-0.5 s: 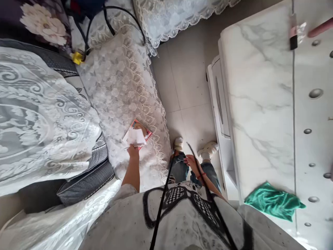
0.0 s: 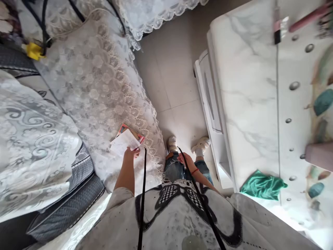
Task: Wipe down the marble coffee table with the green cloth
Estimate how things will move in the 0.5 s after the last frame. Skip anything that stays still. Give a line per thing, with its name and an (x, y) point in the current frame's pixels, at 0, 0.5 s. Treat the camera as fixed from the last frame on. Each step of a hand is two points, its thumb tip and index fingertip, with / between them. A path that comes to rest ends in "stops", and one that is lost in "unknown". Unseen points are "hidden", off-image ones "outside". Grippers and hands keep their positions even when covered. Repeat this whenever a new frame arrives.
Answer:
white sheet of paper: (136, 149) (144, 150)
right hand: (179, 156)/(179, 157) (254, 178)/(258, 173)

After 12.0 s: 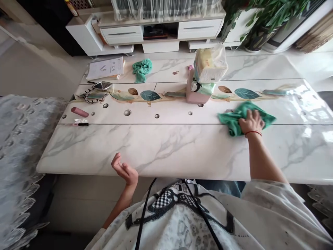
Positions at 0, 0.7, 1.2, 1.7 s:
green wiping cloth: (245, 119) (168, 115) (126, 125) (181, 152)
right hand: (234, 112)/(227, 109) (169, 115)/(164, 107) (124, 137)/(115, 132) (185, 161)/(169, 150)

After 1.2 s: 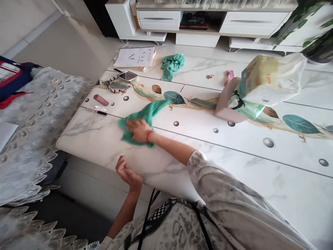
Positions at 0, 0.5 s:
green wiping cloth: (142, 123) (194, 170)
right hand: (136, 135)/(129, 127) (195, 181)/(181, 164)

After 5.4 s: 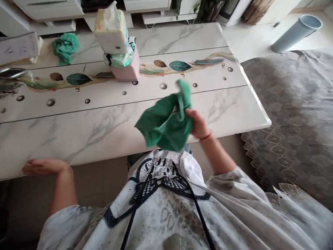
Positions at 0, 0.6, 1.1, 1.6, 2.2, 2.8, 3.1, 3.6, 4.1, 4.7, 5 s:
green wiping cloth: hidden (161, 96) (137, 139) (167, 122) (176, 109) (124, 126) (157, 130) (172, 115) (106, 96) (121, 138) (117, 103)

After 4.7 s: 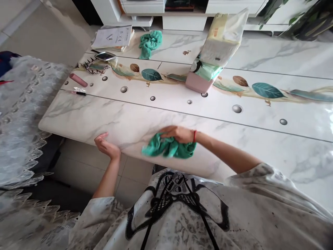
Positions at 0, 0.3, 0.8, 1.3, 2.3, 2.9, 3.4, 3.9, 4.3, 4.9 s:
green wiping cloth: (169, 146) (175, 107) (199, 154) (210, 121) (226, 156) (210, 138) (186, 131) (197, 117) (206, 131) (232, 89)
left hand: (100, 140)/(106, 136) (106, 138)/(109, 132) (209, 156)/(213, 137) (199, 121)/(200, 114) (170, 158)/(185, 164) (177, 136)/(189, 127) (188, 129)/(189, 118) (210, 125)/(205, 110) (217, 148)/(218, 130) (241, 88)/(242, 77)
right hand: (174, 133)/(159, 135) (183, 105)/(172, 100) (201, 148)/(191, 141) (218, 123)/(215, 112) (310, 206)/(274, 192) (235, 142)/(242, 141) (182, 132)/(179, 120) (198, 125)/(191, 114) (213, 144)/(202, 134) (234, 90)/(230, 83)

